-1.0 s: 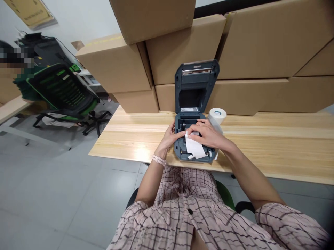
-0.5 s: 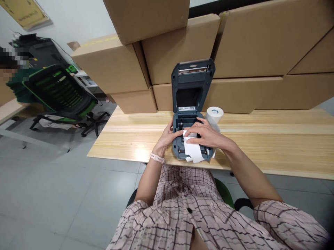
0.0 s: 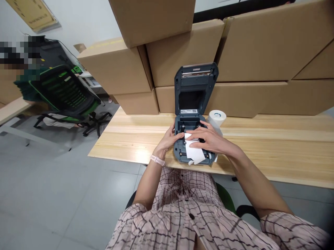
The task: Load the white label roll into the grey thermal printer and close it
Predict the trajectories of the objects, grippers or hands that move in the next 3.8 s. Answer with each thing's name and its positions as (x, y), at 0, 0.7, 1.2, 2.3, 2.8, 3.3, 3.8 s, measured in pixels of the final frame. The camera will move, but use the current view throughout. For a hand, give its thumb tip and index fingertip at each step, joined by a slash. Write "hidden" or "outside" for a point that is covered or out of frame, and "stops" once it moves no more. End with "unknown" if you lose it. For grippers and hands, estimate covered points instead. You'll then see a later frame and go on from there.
grey thermal printer: (193, 118) (193, 116) (192, 115) (194, 133) stops
small narrow white paper roll: (192, 140) (192, 139) (193, 137) (202, 158) (197, 161) (199, 165) (199, 165)
left hand: (187, 133)/(183, 120) (187, 132)/(182, 119) (193, 145)/(177, 124) (198, 162)/(205, 161) (194, 166)/(201, 166) (194, 168)/(195, 160) (190, 166)/(189, 150)
right hand: (190, 144)/(185, 141) (189, 150)/(184, 135) (191, 151)/(187, 138) (214, 144)/(201, 129) (208, 149)/(200, 138) (206, 157)/(199, 145) (212, 163)/(200, 146)

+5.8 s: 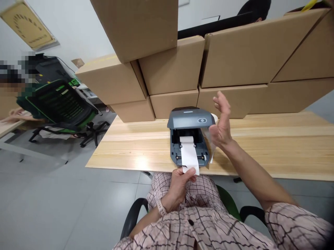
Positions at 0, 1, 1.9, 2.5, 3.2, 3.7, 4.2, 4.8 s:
grey thermal printer: (190, 135) (186, 122) stops
small narrow white paper roll: (187, 142) (187, 142) (199, 139) (228, 143) stops
large wide white label roll: (214, 119) (214, 119) (214, 119) (214, 119) (213, 120) (187, 135) stops
right hand: (211, 130)/(215, 101) (190, 98)/(186, 94) (204, 144)/(191, 135) (227, 148)/(222, 134) (213, 123)/(203, 116) (185, 143)/(180, 133) (183, 144)/(178, 136) (183, 167)/(177, 156)

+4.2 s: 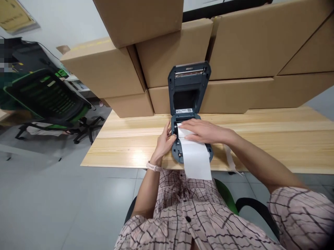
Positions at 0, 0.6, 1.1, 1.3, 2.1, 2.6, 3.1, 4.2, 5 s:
grey thermal printer: (188, 116) (189, 116) (189, 116) (189, 116) (189, 116) (188, 116) hidden (199, 129) (193, 134)
large wide white label roll: (187, 131) (188, 130) (188, 130) (187, 130) (187, 130) (188, 130) (188, 130) (191, 144) (197, 174)
left hand: (176, 135)/(170, 120) (177, 135)/(172, 122) (176, 134)/(172, 122) (176, 134)/(172, 124) (177, 133)/(171, 128) (173, 135)/(169, 132) (164, 150)/(161, 143) (199, 185)/(209, 172) (186, 147)/(180, 135)
right hand: (185, 140)/(179, 132) (185, 164)/(179, 152) (187, 168)/(181, 153) (187, 167)/(181, 154) (188, 169)/(182, 156) (200, 145)/(191, 127) unknown

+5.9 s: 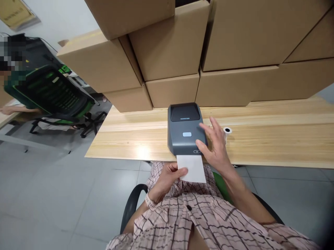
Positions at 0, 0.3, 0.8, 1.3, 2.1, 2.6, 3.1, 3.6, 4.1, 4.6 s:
grey thermal printer: (186, 129) (186, 128) (187, 129) (188, 119) (186, 111) stops
small narrow white paper roll: (227, 132) (227, 132) (227, 132) (227, 132) (227, 132) (227, 132) (227, 132) (227, 132) (217, 125) (217, 135)
large wide white label roll: (191, 169) (190, 166) (190, 166) (190, 166) (190, 166) (183, 124) (218, 105) (208, 112) stops
left hand: (188, 169)/(186, 175) (171, 154)/(171, 164) (172, 149)/(166, 135) (161, 124)/(165, 115) (174, 129)/(171, 120) (171, 130)/(174, 122) (172, 130)/(172, 120) stops
right hand: (196, 140)/(198, 125) (186, 145)/(183, 138) (210, 148)/(209, 130) (209, 132)/(211, 98) (184, 89)/(185, 73) (180, 132)/(170, 111) (214, 109)/(215, 84) (214, 114)/(215, 99) (217, 136)/(213, 129) (216, 133)/(213, 132)

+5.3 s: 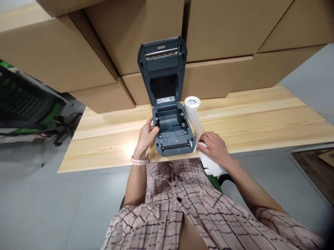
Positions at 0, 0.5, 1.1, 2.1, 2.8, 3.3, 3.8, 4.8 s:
grey thermal printer: (168, 106) (168, 104) (168, 105) (168, 105) (168, 104) (168, 104) (168, 105) (171, 126)
small narrow white paper roll: (204, 147) (196, 149) (167, 134) (170, 132) (171, 131) stops
left hand: (159, 128)/(158, 117) (158, 129)/(158, 117) (158, 127)/(155, 117) (161, 125)/(155, 111) (163, 125)/(154, 110) (163, 124)/(154, 111) (173, 147)/(153, 126) (164, 145)/(149, 131)
right hand: (196, 142)/(198, 142) (198, 151)/(178, 137) (167, 133)/(159, 124) (178, 149)/(166, 144) (181, 154)/(169, 148) (180, 158)/(168, 151) (198, 24)/(173, 34) (186, 141)/(173, 132)

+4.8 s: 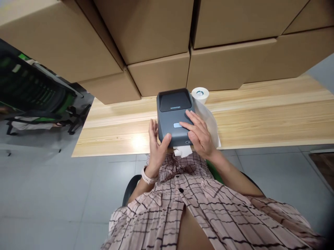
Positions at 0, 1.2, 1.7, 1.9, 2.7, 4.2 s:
grey thermal printer: (176, 118) (178, 115) (174, 103) (173, 101) stops
small narrow white paper roll: (183, 151) (183, 151) (183, 151) (183, 151) (173, 124) (219, 137)
large wide white label roll: (200, 97) (200, 97) (200, 97) (200, 97) (200, 97) (206, 89)
left hand: (167, 137)/(153, 122) (144, 135)/(148, 137) (167, 117)/(159, 105) (167, 118)/(160, 106) (163, 119)/(151, 101) (163, 119)/(154, 102)
right hand: (190, 133)/(177, 123) (201, 149)/(200, 115) (180, 53)/(179, 11) (173, 53)/(175, 8) (171, 119)/(164, 120) (204, 91)/(191, 88)

